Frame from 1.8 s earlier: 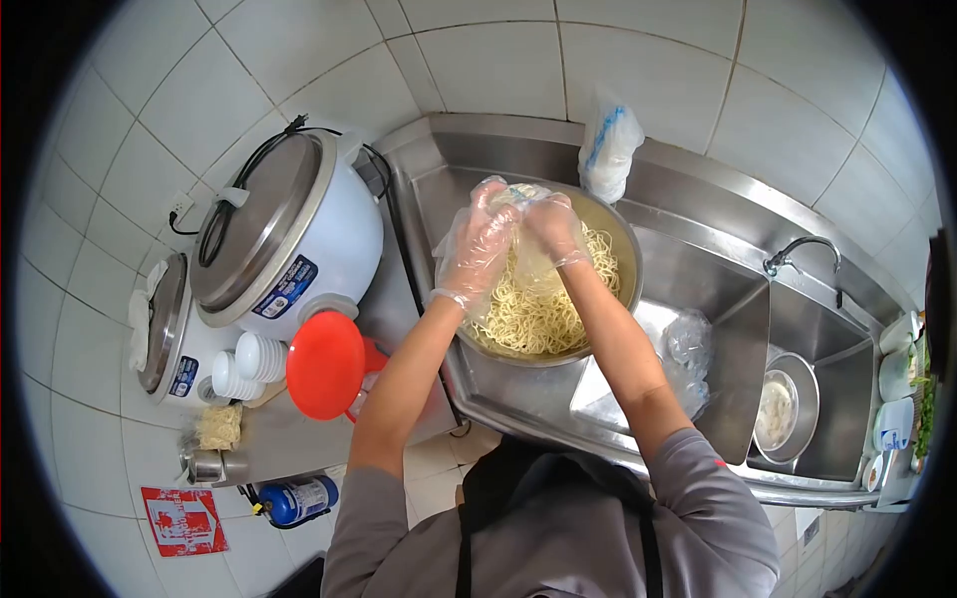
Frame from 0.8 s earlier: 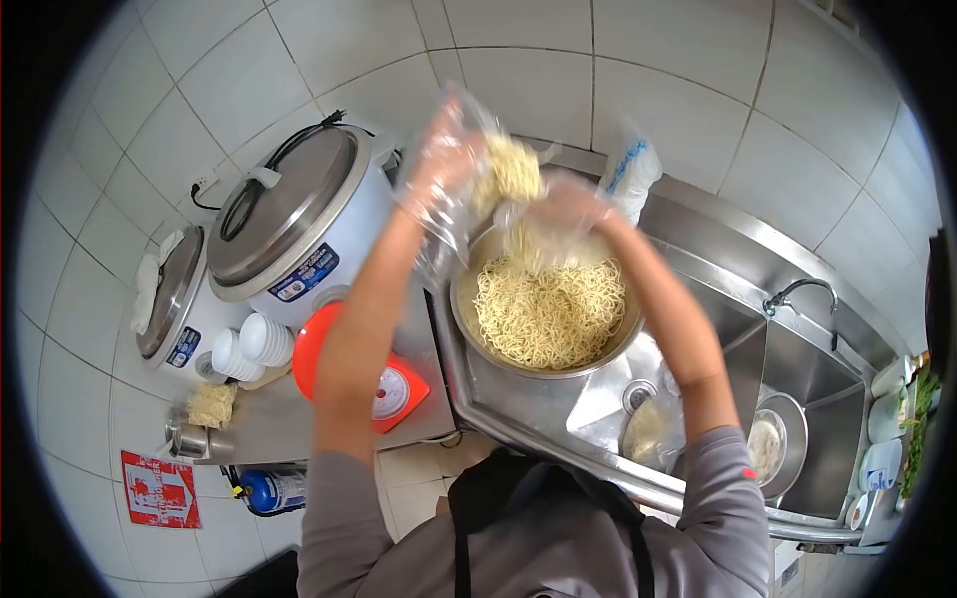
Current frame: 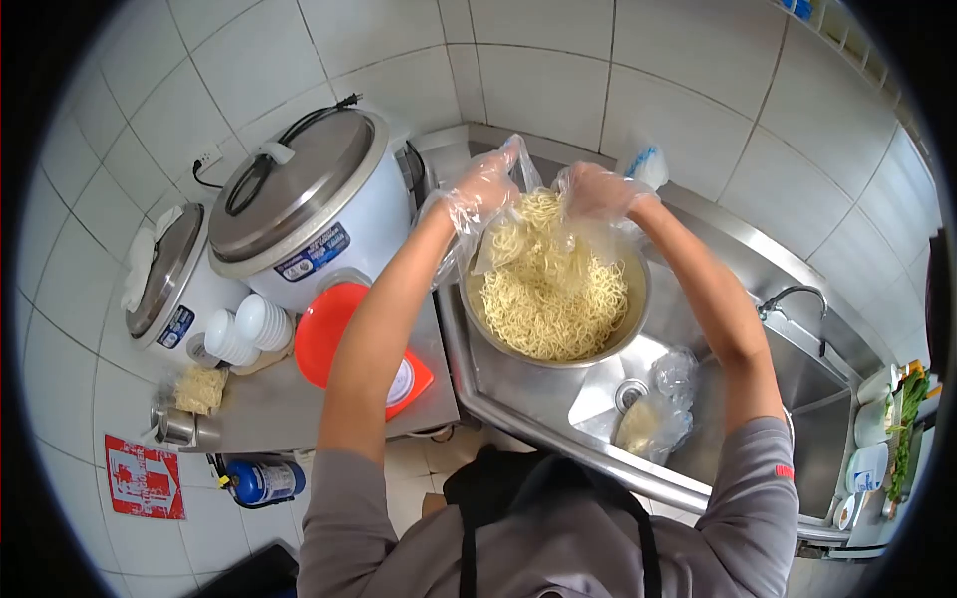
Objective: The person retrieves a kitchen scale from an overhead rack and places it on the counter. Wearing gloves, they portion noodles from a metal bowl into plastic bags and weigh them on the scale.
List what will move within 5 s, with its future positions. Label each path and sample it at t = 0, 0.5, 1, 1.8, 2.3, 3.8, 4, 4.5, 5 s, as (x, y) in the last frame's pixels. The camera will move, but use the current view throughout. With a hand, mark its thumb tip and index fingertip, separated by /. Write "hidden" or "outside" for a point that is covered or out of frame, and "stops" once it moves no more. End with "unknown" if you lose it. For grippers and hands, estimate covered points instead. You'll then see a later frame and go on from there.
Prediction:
clear plastic bag of noodles: (504, 236) (511, 190) (517, 176) (528, 216) (493, 153) (530, 280) (529, 289) (530, 277) (525, 286)
left hand: (510, 193)/(514, 139) (530, 123)/(529, 70) (513, 112)/(501, 61) (529, 149)/(518, 98) (484, 92)/(471, 37) (520, 276)/(522, 221) (512, 276)/(519, 221) (518, 271)/(521, 237) (517, 266)/(504, 215)
right hand: (560, 196)/(552, 183) (570, 114)/(583, 110) (569, 211)/(575, 210) (522, 279)/(529, 278) (588, 83)/(595, 85) (544, 285)/(546, 233) (559, 276)/(559, 243) (534, 259)/(534, 252) (535, 311)/(566, 249)

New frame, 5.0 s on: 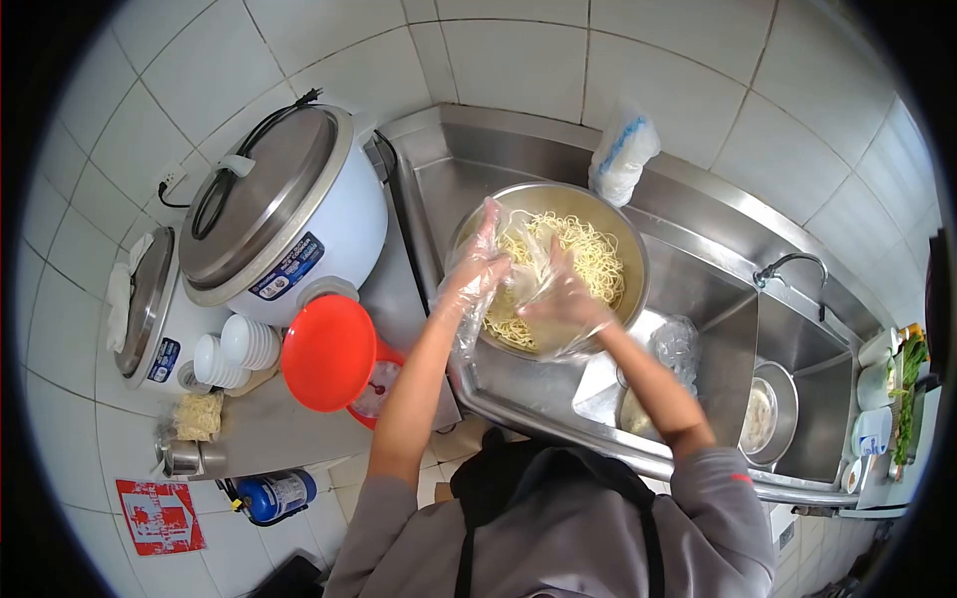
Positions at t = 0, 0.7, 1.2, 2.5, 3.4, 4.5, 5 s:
clear plastic bag of noodles: (516, 278) (522, 261) (523, 254) (517, 255) (280, 353) (296, 346) (293, 347)
left hand: (506, 259)/(487, 203) (501, 251)/(489, 197) (503, 253)/(494, 200) (507, 252)/(499, 222) (234, 355)/(226, 311) (234, 359)/(226, 328) (231, 348)/(228, 305)
right hand: (529, 303)/(557, 234) (545, 235)/(535, 215) (528, 166)/(516, 153) (525, 208)/(544, 189) (258, 262)/(281, 254) (549, 248)/(550, 231) (449, 3)/outside

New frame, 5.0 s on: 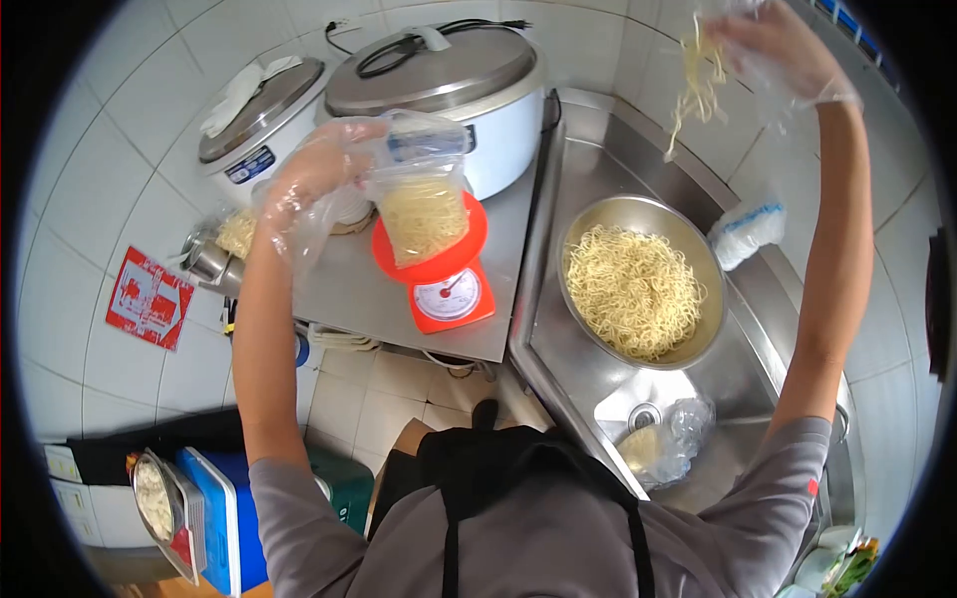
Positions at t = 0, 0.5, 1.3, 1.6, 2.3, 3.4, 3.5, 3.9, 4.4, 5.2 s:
left hand: (367, 164)/(382, 132) (361, 168)/(377, 132) (373, 144)/(368, 135) (378, 155)/(374, 146) (375, 154)/(374, 149) (381, 159)/(384, 150) (377, 166)/(387, 150) (370, 174)/(383, 149) (380, 175)/(394, 142) (376, 136)/(366, 127)
right hand: (723, 34)/(725, 29) (367, 40)/(396, 30) (609, 300)/(624, 280) (666, 232)/(668, 234) (718, 4)/(719, 13) (450, 148)/(471, 143) (429, 116)/(457, 119) (389, 95)/(415, 88) (440, 157)/(454, 135) (628, 275)/(631, 271)

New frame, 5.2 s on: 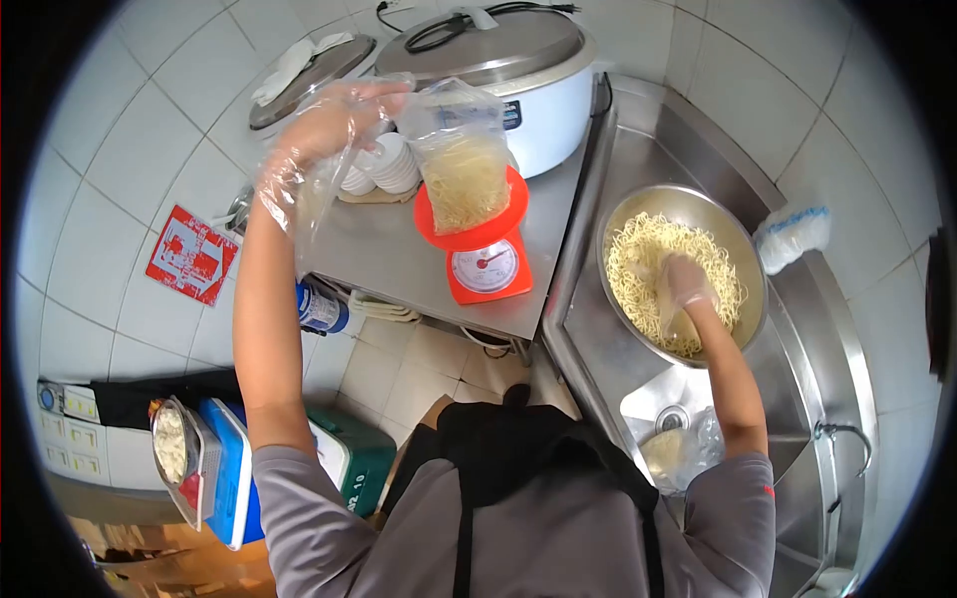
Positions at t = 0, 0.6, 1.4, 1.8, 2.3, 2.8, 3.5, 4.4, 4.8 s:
left hand: (410, 97)/(405, 92) (424, 130)/(431, 99) (416, 135)/(424, 112) (407, 138)/(422, 107) (408, 145)/(417, 113) (402, 95)/(397, 87) (434, 118)/(412, 87) (370, 77)/(355, 84) (385, 81)/(366, 87)
right hand: (669, 266)/(672, 262) (739, 169)/(748, 173) (747, 84)/(756, 88) outside (554, 81)/(572, 77) (703, 273)/(713, 277) (694, 282)/(702, 272) (701, 281)/(707, 276) (703, 277)/(708, 274)

